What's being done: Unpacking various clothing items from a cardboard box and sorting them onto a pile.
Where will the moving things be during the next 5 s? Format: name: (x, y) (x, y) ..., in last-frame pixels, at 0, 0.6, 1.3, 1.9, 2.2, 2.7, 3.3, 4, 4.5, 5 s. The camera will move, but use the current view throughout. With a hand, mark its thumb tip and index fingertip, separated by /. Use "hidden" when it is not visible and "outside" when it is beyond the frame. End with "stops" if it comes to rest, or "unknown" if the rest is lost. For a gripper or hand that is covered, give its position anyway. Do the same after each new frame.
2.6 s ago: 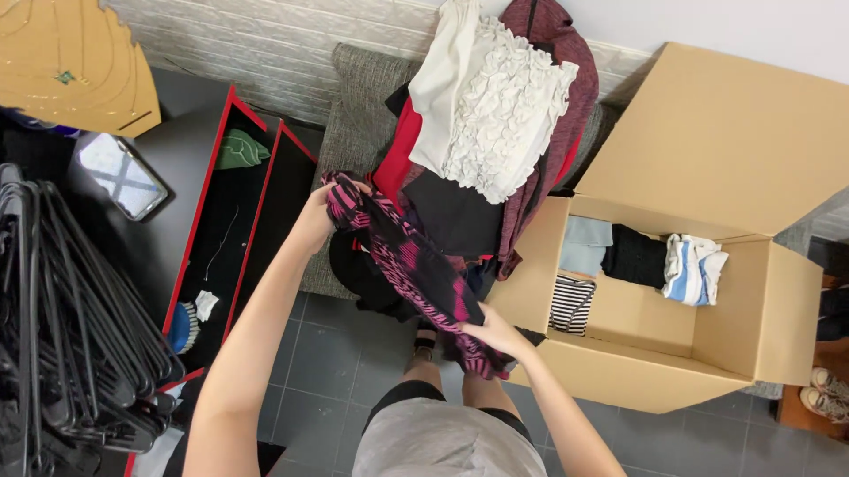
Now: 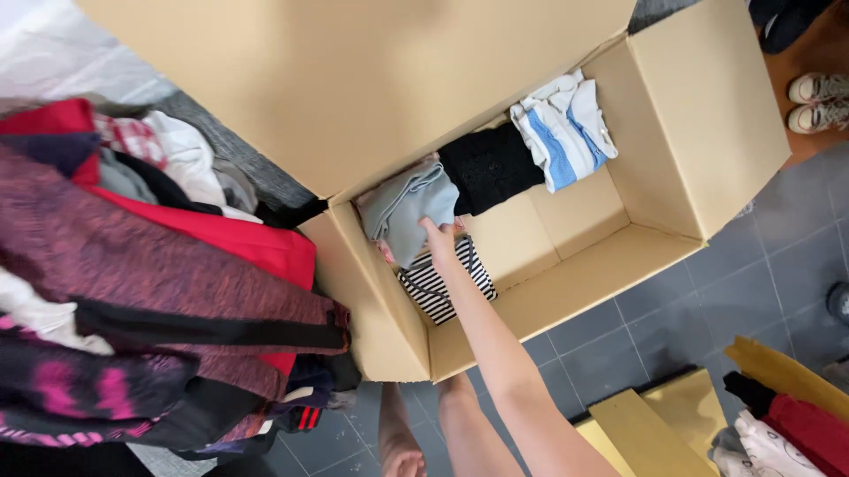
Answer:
light blue-grey tie top: (411, 209) (428, 346) outside outside outside outside outside outside outside hidden
left hand: (427, 444)/(425, 434) (382, 329)/(414, 296) unknown
right hand: (416, 214)/(427, 213) (408, 465)/(416, 407) outside unknown

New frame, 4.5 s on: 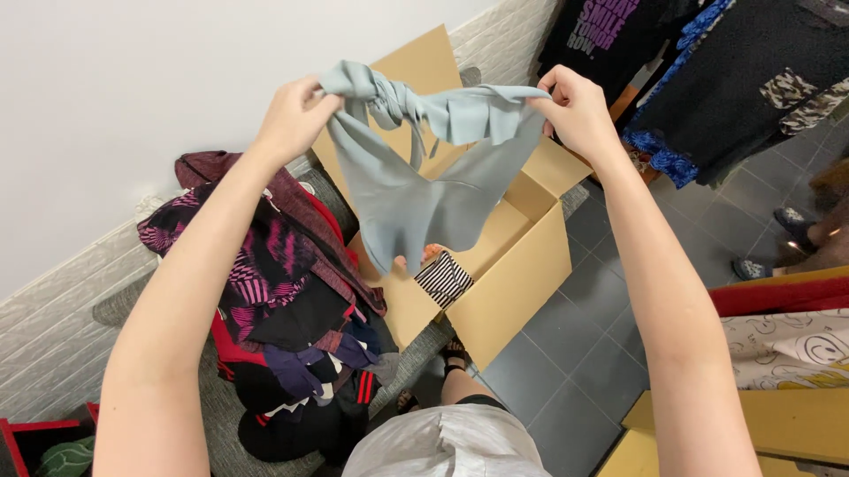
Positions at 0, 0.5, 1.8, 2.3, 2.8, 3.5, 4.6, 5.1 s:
light blue-grey tie top: (424, 186) (463, 184) (407, 174) (364, 224) (324, 279) (186, 215) stops
pink owl-print shirt: (422, 257) (422, 257) (422, 257) (422, 257) (422, 257) (422, 257) (422, 257) (402, 253)
left hand: (344, 102)/(352, 106) (466, 152)/(472, 110) (365, 137)/(354, 104) (346, 251)/(298, 193) (309, 326)/(300, 322) (264, 279)/(253, 266) unknown
right hand: (531, 98)/(541, 102) (483, 77)/(479, 55) (469, 172)/(489, 152) (372, 224)/(367, 197) (339, 234)/(322, 220) (262, 244)/(243, 215) (437, 288)/(437, 288) (419, 274)/(423, 283)

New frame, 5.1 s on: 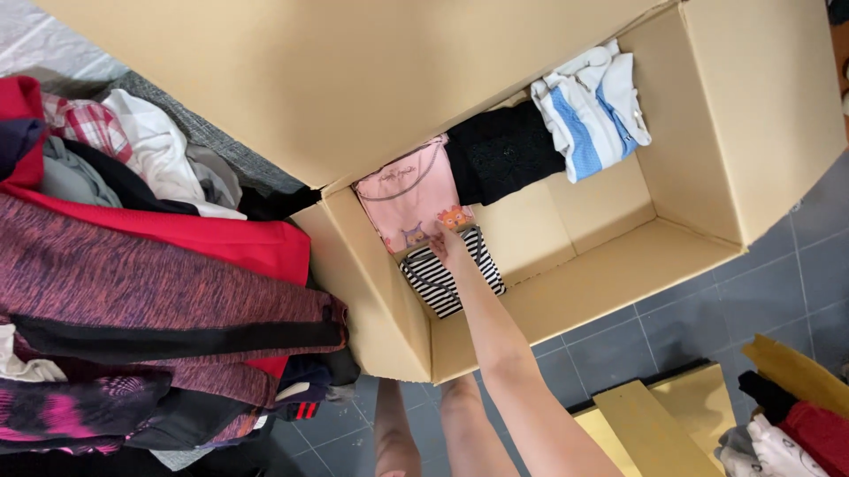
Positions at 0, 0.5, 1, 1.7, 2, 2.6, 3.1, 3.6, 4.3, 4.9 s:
pink owl-print shirt: (411, 196) (411, 243) (430, 451) hidden hidden hidden hidden hidden hidden hidden
right hand: (432, 221)/(436, 226) (440, 237)/(438, 235) (453, 393)/(455, 359) unknown

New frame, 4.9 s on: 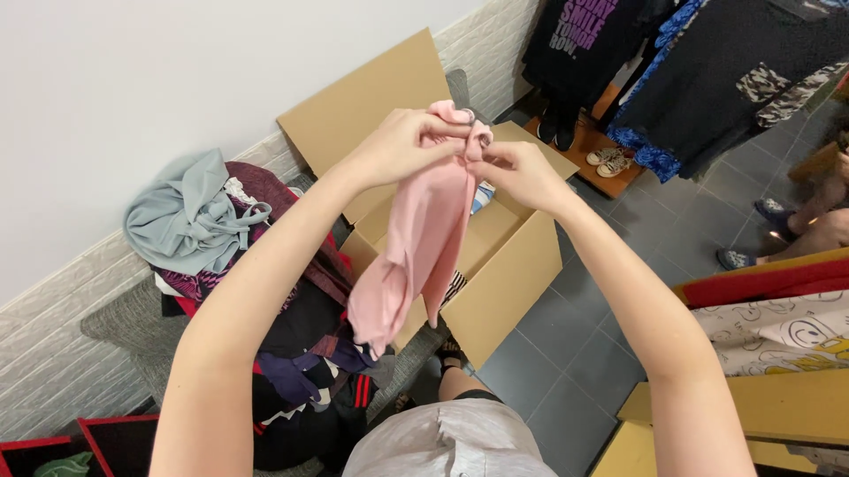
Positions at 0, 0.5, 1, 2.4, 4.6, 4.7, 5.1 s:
pink owl-print shirt: (424, 225) (426, 164) (420, 180) (289, 315) (222, 252) stops
left hand: (466, 147)/(481, 133) (323, 116)/(334, 97) (326, 140)/(338, 105) (216, 328)/(210, 322) unknown
right hand: (468, 165)/(475, 171) (594, 100)/(587, 103) (537, 127)/(530, 133) (317, 270)/(322, 271) (428, 238)/(433, 245) (428, 233)/(431, 238) (438, 219)/(437, 220)

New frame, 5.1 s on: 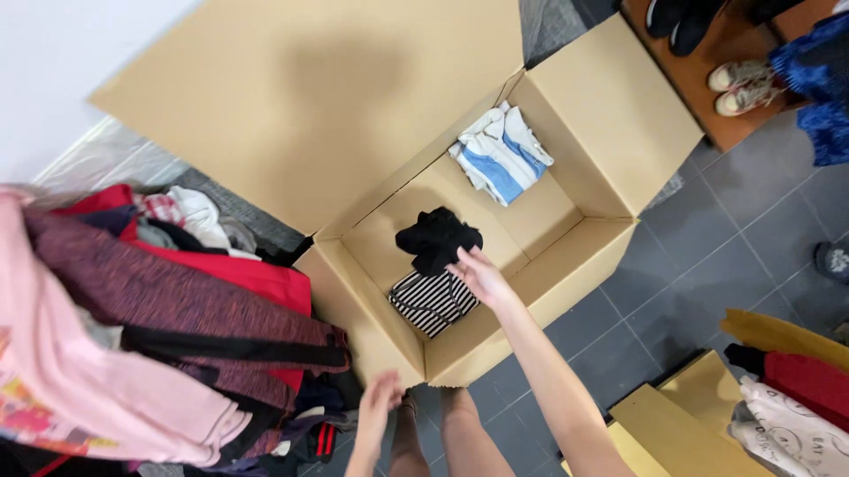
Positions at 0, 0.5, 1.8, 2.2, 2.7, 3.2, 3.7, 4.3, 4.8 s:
black lace-trimmed top: (439, 240) (419, 385) outside outside outside outside outside outside outside
left hand: (390, 382)/(395, 372) (435, 384)/(398, 331) outside outside outside outside unknown
right hand: (457, 253)/(455, 246) (429, 411)/(433, 373) outside outside outside outside unknown

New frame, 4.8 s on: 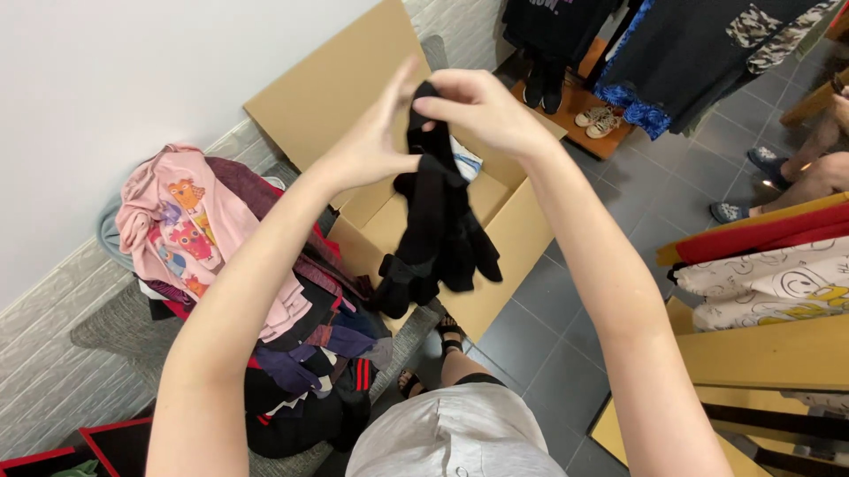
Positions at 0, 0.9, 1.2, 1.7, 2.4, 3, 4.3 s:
black lace-trimmed top: (435, 219) (405, 216) (396, 215) (354, 250) (291, 222) (166, 192) (191, 228)
left hand: (434, 160)/(414, 58) (298, 110)/(311, 110) (271, 148)/(286, 138) (346, 215)/(353, 196) (345, 279)/(328, 281) (105, 222)/(111, 227) (235, 222)/(211, 202)
right hand: (418, 105)/(417, 112) (534, 100)/(531, 95) (497, 104)/(489, 84) (348, 227)/(331, 217) (240, 164)/(237, 179) (202, 132)/(195, 128) (369, 271)/(363, 268)

